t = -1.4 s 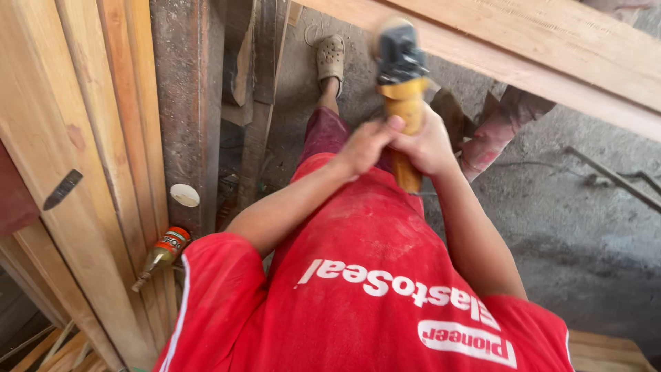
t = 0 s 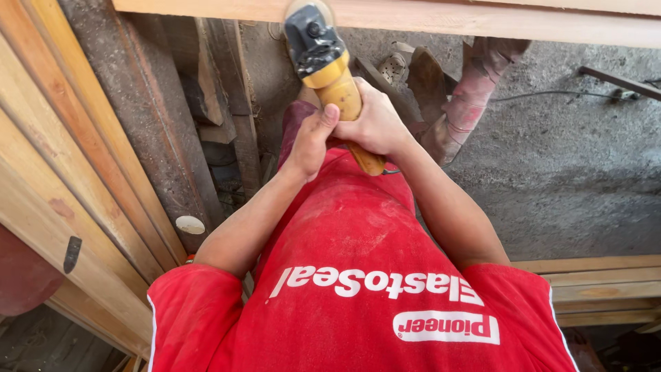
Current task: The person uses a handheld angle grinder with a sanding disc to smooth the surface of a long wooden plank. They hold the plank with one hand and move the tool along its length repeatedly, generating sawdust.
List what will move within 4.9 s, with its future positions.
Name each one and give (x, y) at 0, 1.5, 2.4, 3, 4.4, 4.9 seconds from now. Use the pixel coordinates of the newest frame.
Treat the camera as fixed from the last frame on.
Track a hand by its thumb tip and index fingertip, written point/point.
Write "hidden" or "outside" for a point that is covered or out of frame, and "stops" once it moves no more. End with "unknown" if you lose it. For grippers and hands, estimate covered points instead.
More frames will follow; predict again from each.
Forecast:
yellow and black angle grinder: (330, 81) (497, 88) (421, 68) (229, 46) (255, 47) (330, 51)
left hand: (333, 107)/(357, 106) (490, 106)/(481, 115) (417, 93)/(425, 93) (230, 72)/(272, 66) (251, 72)/(286, 64) (329, 73)/(356, 79)
right hand: (332, 126)/(341, 93) (472, 122)/(479, 96) (403, 107)/(405, 81) (240, 91)/(248, 59) (254, 91)/(264, 62) (324, 92)/(329, 70)

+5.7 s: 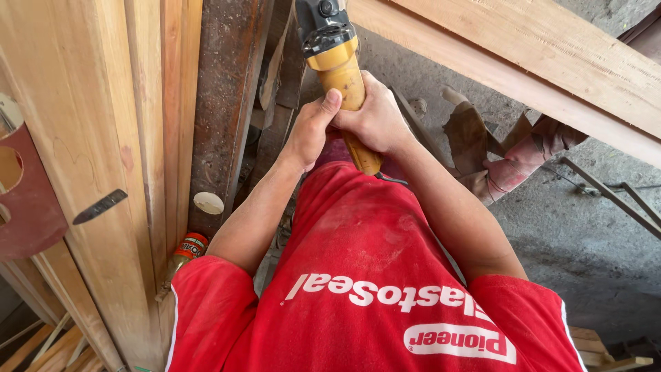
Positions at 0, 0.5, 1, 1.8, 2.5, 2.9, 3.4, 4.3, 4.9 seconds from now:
yellow and black angle grinder: (337, 67) (320, 56) (350, 68) (392, 106) (470, 131) (463, 137) (488, 146) (516, 159) (534, 166)
left hand: (335, 92)/(359, 96) (316, 85)/(343, 88) (343, 98)/(365, 104) (384, 126)/(398, 131) (465, 148)/(464, 153) (457, 152)/(455, 153) (480, 161)/(474, 165) (500, 173)/(485, 176) (408, 102)/(393, 66)
right hand: (333, 113)/(346, 87) (316, 106)/(331, 77) (340, 120)/(351, 90) (378, 141)/(387, 117) (450, 159)/(458, 140) (447, 165)/(454, 140) (470, 173)/(478, 151) (491, 180)/(500, 162) (501, 187)/(508, 170)

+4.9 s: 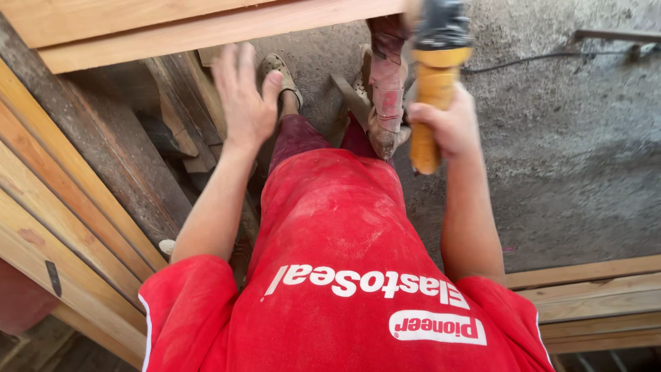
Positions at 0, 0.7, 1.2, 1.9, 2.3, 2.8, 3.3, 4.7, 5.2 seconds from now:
yellow and black angle grinder: (439, 67) (324, 90) (219, 98) (224, 91) (217, 92) (211, 92) (206, 97) (369, 84) (323, 94)
left hand: (276, 76)/(248, 51) (309, 130)/(315, 116) (223, 125)/(252, 103) (221, 118)/(269, 99) (208, 117)/(263, 96) (207, 113)/(254, 99) (197, 125)/(230, 100) (366, 103)/(390, 101) (322, 116)/(350, 107)
right hand: (413, 109)/(419, 86) (328, 132)/(327, 109) (234, 137)/(234, 113) (240, 131)/(240, 106) (219, 129)/(224, 106) (213, 132)/(215, 107) (220, 135)/(222, 106) (366, 120)/(365, 98) (325, 131)/(323, 109)

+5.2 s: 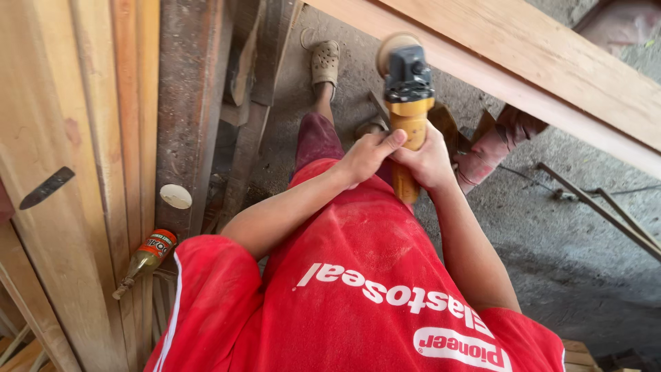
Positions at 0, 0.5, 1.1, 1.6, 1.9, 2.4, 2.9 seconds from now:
yellow and black angle grinder: (408, 114) (326, 55) (316, 45) (371, 91) (418, 120) (483, 168) (446, 152)
left hand: (401, 132)/(412, 137) (317, 79)/(345, 87) (305, 64)/(336, 81) (360, 107)/(371, 126) (404, 132)/(404, 147) (400, 124)/(397, 91) (325, 43)/outside
right hand: (393, 146)/(398, 125) (316, 97)/(328, 74) (309, 88)/(326, 65) (355, 126)/(367, 108) (396, 146)/(405, 130) (453, 176)/(459, 162) (412, 166)/(422, 149)

